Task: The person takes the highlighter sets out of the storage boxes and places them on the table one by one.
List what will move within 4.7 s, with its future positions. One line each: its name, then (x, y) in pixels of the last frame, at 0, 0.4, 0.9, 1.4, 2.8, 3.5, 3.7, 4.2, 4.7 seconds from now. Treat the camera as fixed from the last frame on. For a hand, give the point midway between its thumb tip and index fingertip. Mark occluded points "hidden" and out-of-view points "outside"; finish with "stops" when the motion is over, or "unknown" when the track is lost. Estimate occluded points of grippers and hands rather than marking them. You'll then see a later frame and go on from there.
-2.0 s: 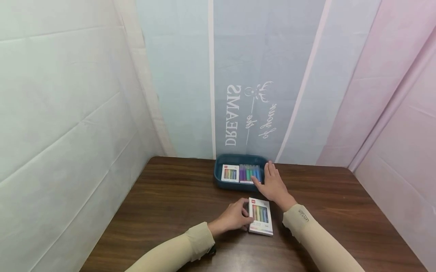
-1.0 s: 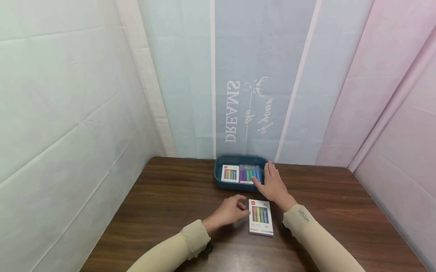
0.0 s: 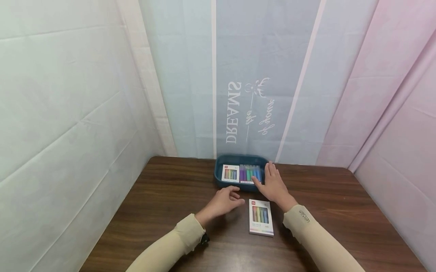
left hand: (245, 197) (243, 193) (241, 183) (240, 175) (238, 168) (238, 171) (237, 171) (237, 168) (236, 166)

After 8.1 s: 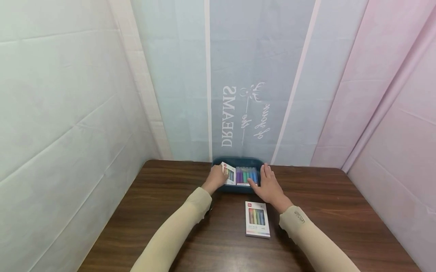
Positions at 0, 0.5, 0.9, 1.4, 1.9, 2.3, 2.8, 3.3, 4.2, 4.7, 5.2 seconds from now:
left hand: (228, 174) (229, 175) (229, 174) (228, 171) (229, 173) (230, 172) (230, 171) (227, 169) (222, 171) (219, 173) (216, 176)

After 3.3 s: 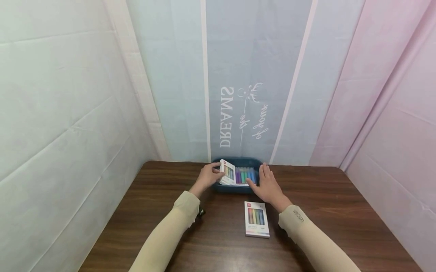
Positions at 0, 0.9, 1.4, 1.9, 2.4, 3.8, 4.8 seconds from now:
white box of pastel highlighters: (228, 173) (225, 174) (222, 177) (219, 179) (218, 179) (223, 197) (225, 200)
left hand: (226, 169) (220, 171) (217, 174) (214, 177) (212, 176) (217, 193) (219, 196)

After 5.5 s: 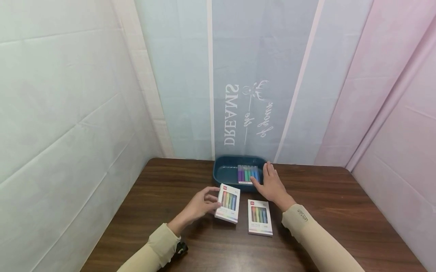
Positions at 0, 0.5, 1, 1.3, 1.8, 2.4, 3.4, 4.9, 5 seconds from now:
white box of pastel highlighters: (228, 203) (229, 207) (229, 212) (231, 212) stops
left hand: (223, 199) (226, 206) (225, 213) (228, 212) (230, 211) (227, 212) (228, 219) (227, 213) (227, 212)

